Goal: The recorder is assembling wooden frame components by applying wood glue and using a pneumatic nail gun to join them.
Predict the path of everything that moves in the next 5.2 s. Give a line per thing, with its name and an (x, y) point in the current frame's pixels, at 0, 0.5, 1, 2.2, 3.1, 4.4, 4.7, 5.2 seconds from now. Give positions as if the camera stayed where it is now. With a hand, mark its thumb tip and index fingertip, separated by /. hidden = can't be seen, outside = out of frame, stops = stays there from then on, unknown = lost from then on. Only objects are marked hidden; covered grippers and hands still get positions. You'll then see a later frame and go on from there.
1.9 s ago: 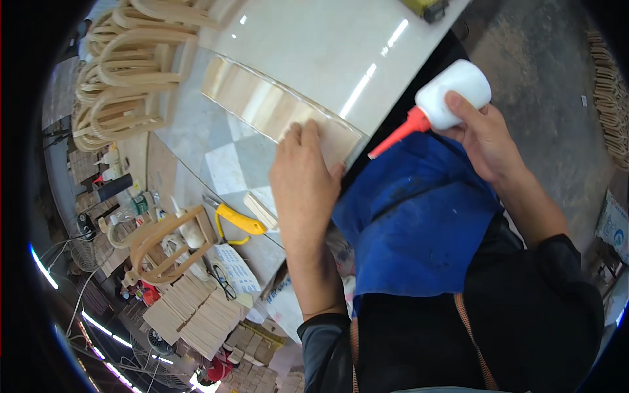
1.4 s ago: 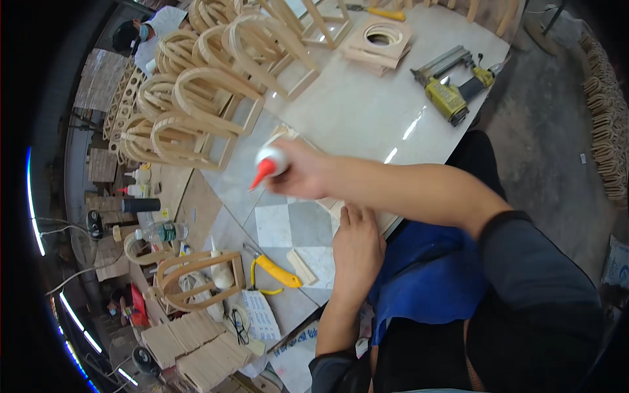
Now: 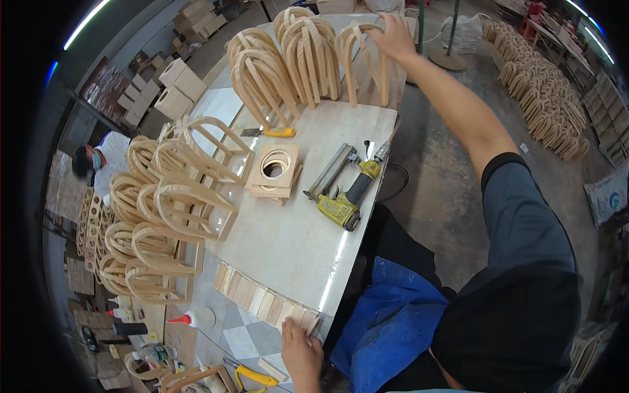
four-legged arched wooden frame: (364, 54) (327, 93) (261, 179) (230, 245) (221, 256) (236, 263) (241, 263) (241, 262)
yellow pneumatic nail gun: (344, 195) (344, 195) (344, 195) (340, 178) hidden hidden hidden hidden
short wooden slat: (311, 322) (316, 320) (328, 307) (323, 306) (307, 248) (305, 264) (305, 263) (304, 257)
left hand: (309, 340)/(303, 335) (315, 329)/(310, 322) (324, 318)/(317, 306) (331, 306)/(322, 301) (299, 282)/(273, 275) (310, 272)/(296, 260) stops

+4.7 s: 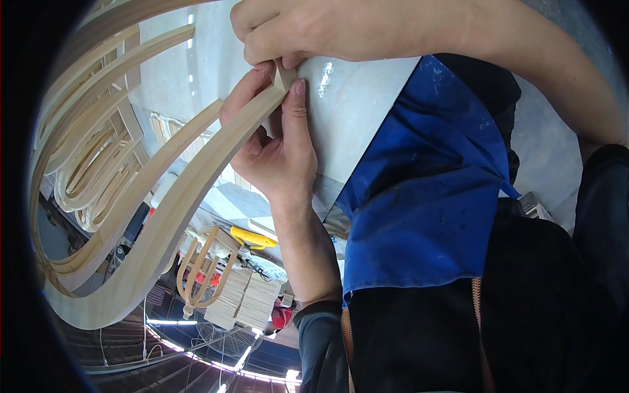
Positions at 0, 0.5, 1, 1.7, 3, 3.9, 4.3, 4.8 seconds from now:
four-legged arched wooden frame: (133, 162) (135, 155) (126, 122) (125, 103) (134, 155) (134, 152) (129, 146) (133, 127)
short wooden slat: (284, 72) (281, 54) (281, 17) (288, 24) (270, 30) (272, 33) (271, 30) (277, 52)
left hand: (298, 85)/(263, 66) (297, 87)/(268, 67) (307, 72)/(280, 55) (308, 79)/(289, 62) (299, 83)/(272, 64) (299, 83)/(274, 65) (296, 82)/(271, 64) (295, 104)/(273, 82)
right hand: (274, 48)/(277, 50) (309, 15)/(253, 20) unknown

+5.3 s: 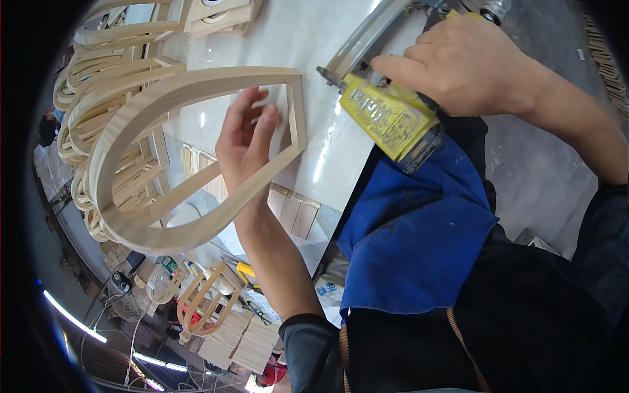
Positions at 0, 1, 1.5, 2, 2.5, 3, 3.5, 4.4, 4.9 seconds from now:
four-legged arched wooden frame: (177, 152) (178, 159) (178, 163) (176, 163) (178, 164) (176, 148) (186, 147) (178, 166) (176, 172)
yellow pneumatic nail gun: (393, 84) (375, 97) (375, 98) (376, 97) (371, 55) (354, 8) outside hidden hidden
short wooden slat: (297, 112) (296, 115) (296, 116) (296, 118) (296, 115) (295, 113) (285, 154) (256, 169) hidden
short wooden slat: hidden hidden hidden hidden hidden (302, 222) (299, 215) (344, 168) (306, 141)
left hand: (272, 112)/(259, 89) (286, 87)/(279, 70) (287, 88)/(279, 70) (287, 88)/(280, 71) (281, 91)/(276, 71) (315, 228)/(293, 214) (304, 229)/(293, 219) (323, 193)/(284, 186) (298, 165)/(284, 151)
right hand: (414, 72)/(395, 57) (387, 74)/(386, 64) (384, 75)/(387, 67) (382, 74)/(395, 70) (380, 43)/(390, 35) (406, 37)/(389, 17) (288, 130)/(283, 118) (363, 159)/(346, 151) (303, 119)/(294, 110)

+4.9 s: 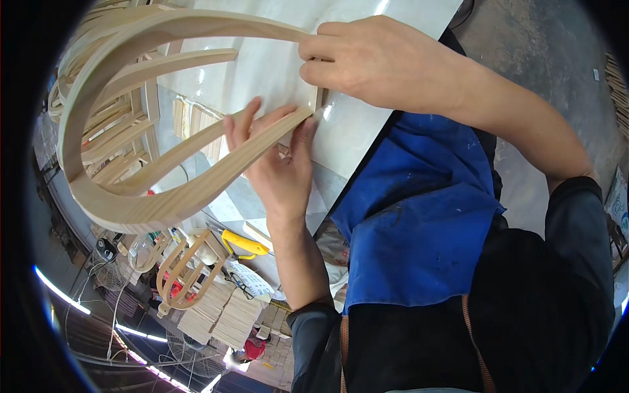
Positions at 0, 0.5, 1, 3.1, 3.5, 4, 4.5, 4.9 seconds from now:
yellow pneumatic nail gun: hidden hidden hidden hidden (435, 81) (409, 106) stops
short wooden slat: (318, 93) (316, 92) (316, 95) (302, 65) (304, 71) (304, 65) stops
left hand: (303, 123)/(290, 105) (324, 111)/(304, 91) (324, 111)/(307, 92) (314, 110)/(300, 88) stops
right hand: (318, 68)/(309, 57) (321, 65)/(323, 62) (319, 70)/(323, 68) outside (438, 83)/(432, 92) (398, 89)/(377, 110) (394, 87)/(375, 110) (394, 94)/(380, 116)

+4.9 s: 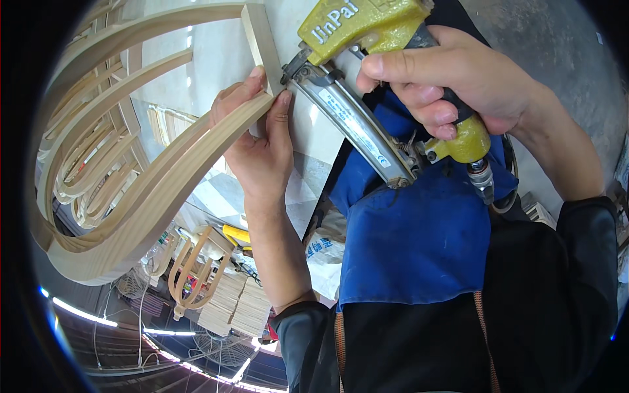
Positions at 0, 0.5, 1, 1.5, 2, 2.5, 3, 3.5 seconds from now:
yellow pneumatic nail gun: (388, 75) (388, 77) (387, 66) (390, 1) (365, 33) (366, 36) (372, 25) outside
short wooden slat: hidden hidden hidden (244, 115) (250, 101) (252, 100) (253, 100) (251, 105)
short wooden slat: (261, 47) (262, 49) (260, 44) (266, 54) (266, 61) (266, 62) (267, 62) (269, 53)
left hand: (286, 97)/(262, 76) (288, 96)/(264, 75) (282, 98)/(265, 73) (234, 51)/(210, 24) (242, 35)/(229, 12) unknown
right hand: (363, 66)/(355, 93) (367, 63)/(355, 95) (373, 63)/(371, 88) outside outside outside outside outside

